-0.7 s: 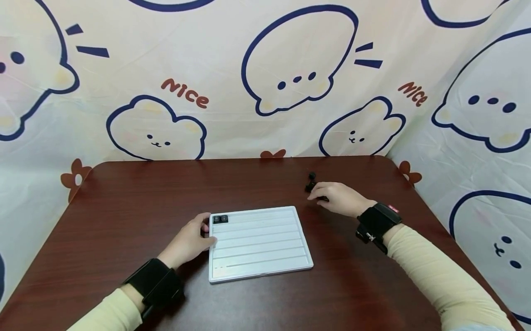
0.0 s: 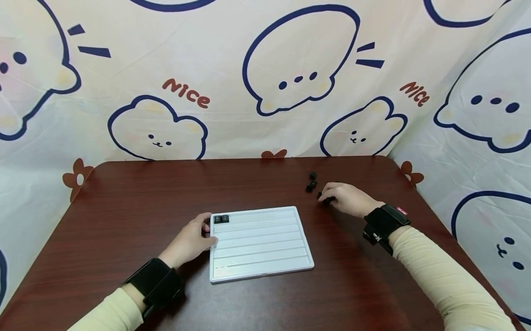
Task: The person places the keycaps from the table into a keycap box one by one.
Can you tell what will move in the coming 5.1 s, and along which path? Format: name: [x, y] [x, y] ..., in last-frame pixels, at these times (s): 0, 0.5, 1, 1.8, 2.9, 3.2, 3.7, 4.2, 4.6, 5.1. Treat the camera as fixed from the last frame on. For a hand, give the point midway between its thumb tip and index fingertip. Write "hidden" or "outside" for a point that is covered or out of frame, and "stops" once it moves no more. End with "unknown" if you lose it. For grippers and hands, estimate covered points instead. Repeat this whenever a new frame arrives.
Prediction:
black keycap: [327, 201] [326, 202] [325, 203] [323, 203] [320, 202] [319, 201] [317, 203] [315, 202] [311, 203] [305, 205]
right hand: [334, 202] [333, 205] [331, 204] [330, 204] [325, 205] [325, 204] [323, 204] [322, 204] [317, 206] [312, 207]

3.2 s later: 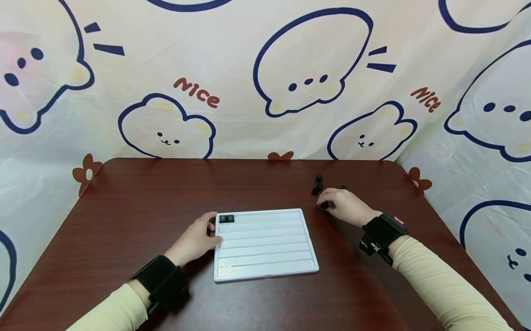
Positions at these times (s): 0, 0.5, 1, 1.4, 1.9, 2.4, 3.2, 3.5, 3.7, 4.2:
black keycap: [325, 204] [323, 206] [322, 205] [317, 206] [311, 207] [305, 210] [291, 213] [286, 214] [282, 214] [277, 216]
right hand: [332, 207] [330, 207] [328, 207] [324, 209] [318, 210] [311, 214] [296, 217] [291, 218] [288, 218] [283, 219]

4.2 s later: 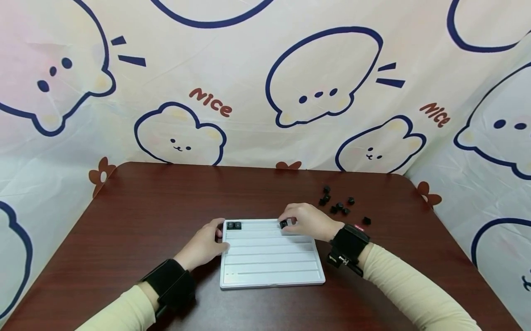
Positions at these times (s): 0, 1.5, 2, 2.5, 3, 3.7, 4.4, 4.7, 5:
black keycap: [284, 223] [266, 222] [261, 221] [258, 220] [252, 220] [247, 222] stops
right hand: [289, 227] [272, 226] [267, 225] [264, 224] [259, 225] [253, 226] stops

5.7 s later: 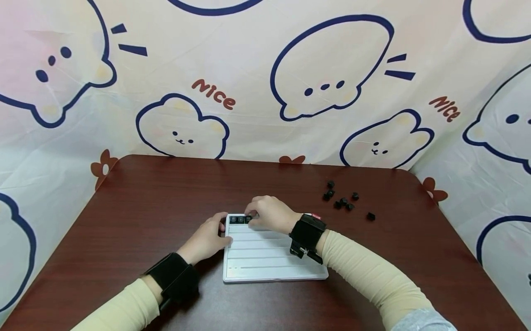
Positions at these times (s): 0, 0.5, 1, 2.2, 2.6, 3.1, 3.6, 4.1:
right hand: [256, 221] [274, 215] [312, 202] [355, 199] [352, 200] stops

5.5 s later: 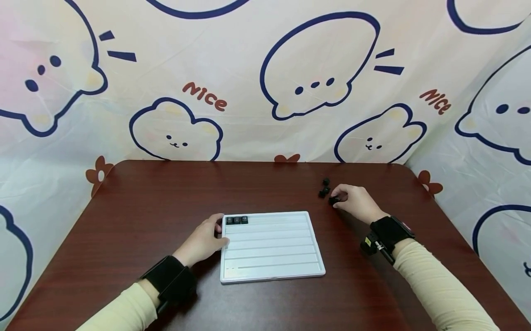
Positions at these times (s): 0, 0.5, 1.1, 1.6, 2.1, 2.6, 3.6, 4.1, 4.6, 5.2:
black keycap: [334, 200] [331, 201] [327, 202] [319, 203] [308, 203] [297, 206] [276, 214] [273, 214] [269, 213] [263, 217]
right hand: [342, 202] [339, 202] [335, 204] [329, 205] [318, 206] [307, 209] [285, 216] [281, 216] [279, 217] [272, 220]

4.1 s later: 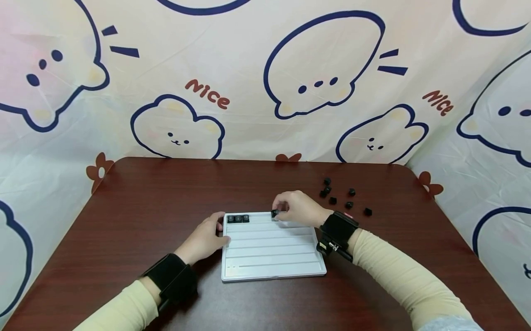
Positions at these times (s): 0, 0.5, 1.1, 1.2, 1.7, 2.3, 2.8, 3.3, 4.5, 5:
black keycap: [275, 213] [271, 212] [265, 216] [263, 216] [257, 217] stops
right hand: [283, 216] [280, 216] [274, 219] [273, 219] [267, 220] [263, 220] [262, 220] [262, 220] [296, 203] [333, 196]

